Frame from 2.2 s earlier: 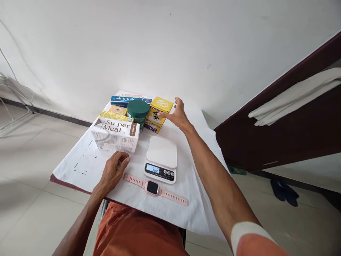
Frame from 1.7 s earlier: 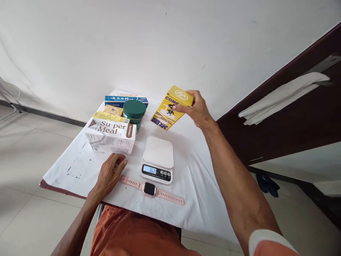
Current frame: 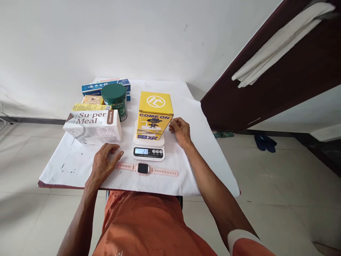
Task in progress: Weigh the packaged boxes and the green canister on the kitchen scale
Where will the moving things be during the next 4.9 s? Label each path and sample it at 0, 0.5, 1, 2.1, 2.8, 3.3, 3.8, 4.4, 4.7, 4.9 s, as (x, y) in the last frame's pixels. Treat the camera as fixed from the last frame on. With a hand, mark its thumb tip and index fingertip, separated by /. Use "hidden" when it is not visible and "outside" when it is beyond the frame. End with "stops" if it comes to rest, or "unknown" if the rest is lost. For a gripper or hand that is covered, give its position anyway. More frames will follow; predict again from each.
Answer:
yellow COME ON box: (155, 115) (155, 115) (155, 115) (155, 115) (169, 93) (173, 83) (171, 77) stops
green canister: (115, 100) (115, 100) (115, 100) (115, 100) (115, 100) (115, 100) (115, 100) (115, 98) (130, 86) (146, 99)
left hand: (121, 151)/(119, 149) (123, 154)/(121, 149) (135, 159)/(134, 145) (134, 157)/(133, 144) (136, 152)/(134, 140) (136, 149)/(135, 137) (137, 150)/(135, 140) (136, 151)/(134, 141) stops
right hand: (170, 120)/(170, 123) (170, 120)/(170, 123) (163, 162)/(167, 137) (168, 152)/(168, 138) (165, 104)/(172, 89) (170, 89)/(181, 81) (164, 79)/(183, 64) (110, 105)/(113, 82) (125, 92)/(133, 63) (141, 102)/(149, 69)

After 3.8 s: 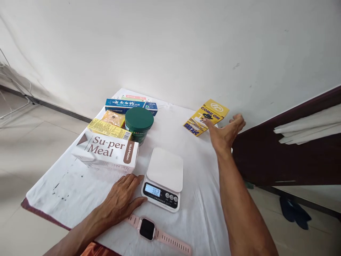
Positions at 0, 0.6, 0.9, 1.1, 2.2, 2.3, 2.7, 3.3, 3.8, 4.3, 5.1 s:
green canister: (139, 124) (137, 122) (161, 121) (180, 148) (178, 153) (178, 153) (179, 157) (235, 151) (225, 128) (223, 127) (227, 125)
left hand: (145, 197)/(146, 181) (143, 197)/(144, 181) (141, 198)/(141, 182) (141, 199)/(141, 183) (141, 198)/(141, 183) (141, 198)/(141, 182) (141, 197)/(141, 182) (141, 196)/(142, 182) (142, 196)/(144, 180) (144, 201)/(143, 181) (140, 203)/(140, 186)
right hand: (200, 117)/(229, 107) (129, 130)/(141, 105) (155, 130)/(175, 96) (176, 157)/(196, 115) (204, 176)/(196, 176) (201, 175)/(195, 176) (178, 190)/(204, 158) (212, 160)/(240, 152) (210, 133)/(231, 131) (208, 131)/(229, 129) (113, 174)/(117, 148)

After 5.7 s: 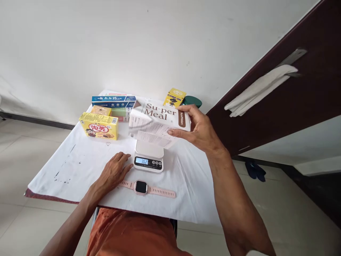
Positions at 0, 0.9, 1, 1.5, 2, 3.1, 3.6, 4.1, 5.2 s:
white Super Meal box: (159, 123) (160, 130) (160, 130) (160, 130) (160, 130) (158, 128) (176, 111) hidden (172, 112)
yellow snack box: (100, 127) (100, 127) (100, 127) (100, 127) (100, 127) (100, 127) (100, 127) (100, 127) (153, 132)
left hand: (131, 164)/(132, 158) (132, 160)/(132, 155) (132, 159)/(131, 154) (133, 157)/(130, 152) (133, 158)/(131, 152) (133, 159)/(131, 154) (132, 160)/(131, 154) (132, 164)/(131, 157) (130, 164)/(131, 157)
right hand: (167, 133)/(176, 112) (178, 138)/(176, 140) (174, 140)/(173, 142) (175, 141)/(175, 142) (178, 139)/(175, 143) (172, 138)/(175, 128) (181, 116)/(185, 109) unknown

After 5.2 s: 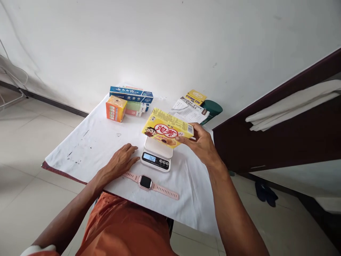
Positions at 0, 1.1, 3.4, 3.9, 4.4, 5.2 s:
yellow snack box: (167, 129) (167, 136) hidden (208, 124) stops
small orange box: (116, 109) (116, 109) (116, 109) (116, 106) (126, 113) (166, 127)
left hand: (138, 157)/(139, 151) (138, 136)/(138, 136) (137, 138)/(138, 137) (124, 114)/(103, 96) (132, 120)/(118, 104) (173, 139)/(162, 117)
right hand: (174, 138)/(181, 128) (187, 142)/(182, 147) unknown

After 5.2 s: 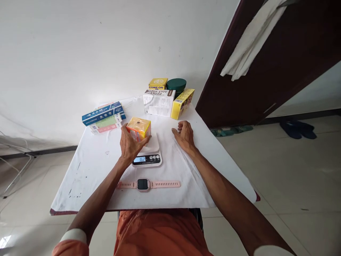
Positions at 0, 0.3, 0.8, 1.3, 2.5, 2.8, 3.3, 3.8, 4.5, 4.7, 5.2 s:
small orange box: (139, 129) (138, 132) (138, 132) (138, 132) (149, 113) (164, 111) stops
blue toothpaste box: (102, 112) (102, 112) (102, 112) (102, 112) (102, 112) (102, 112) (102, 112) (107, 111) (145, 137) (139, 139) (139, 139)
left hand: (148, 136)/(130, 123) (127, 136)/(115, 126) (118, 141)/(114, 134) (119, 141)/(114, 135) (154, 115)/(145, 100) (170, 111)/(160, 100) (143, 109)/(137, 97) (104, 120)/(100, 114) (138, 145)/(136, 135) (132, 137)/(126, 126) (108, 138)/(109, 137)
right hand: (173, 130)/(177, 125) (173, 129)/(177, 125) (176, 131)/(179, 127) (175, 132)/(178, 128) (171, 133)/(172, 134) (172, 132)/(173, 134) (169, 136)/(171, 136) (169, 135)/(171, 135) (173, 128)/(175, 133) (172, 128)/(174, 133) (171, 133)/(173, 134)

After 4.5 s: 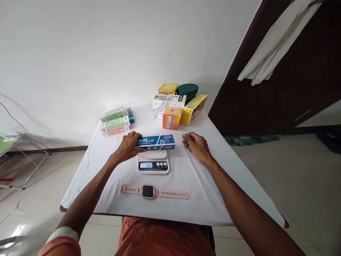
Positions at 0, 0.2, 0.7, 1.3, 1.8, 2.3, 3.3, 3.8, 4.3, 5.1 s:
blue toothpaste box: (152, 142) (146, 144) (146, 144) (146, 144) (142, 144) (192, 142) (192, 135) stops
light green and white box: (115, 124) (115, 124) (115, 124) (115, 124) (115, 124) (115, 124) (116, 125) (128, 124) (152, 143) (148, 143)
left hand: (145, 150)/(143, 140) (139, 141)/(134, 130) (116, 141)/(117, 140) (117, 142)/(116, 139) (114, 142)/(113, 137) (115, 143)/(115, 138) (123, 129)/(118, 121) (128, 134)/(126, 122) (150, 152)/(153, 136) (120, 146)/(118, 140)
right hand: (182, 134)/(184, 140) (182, 134)/(184, 140) (180, 139)/(182, 141) (146, 150)/(148, 133) (145, 148)/(142, 140) (191, 146)/(189, 136) (179, 143)/(178, 139) (176, 146)/(179, 151) (181, 145)/(181, 149) (187, 142)/(188, 141)

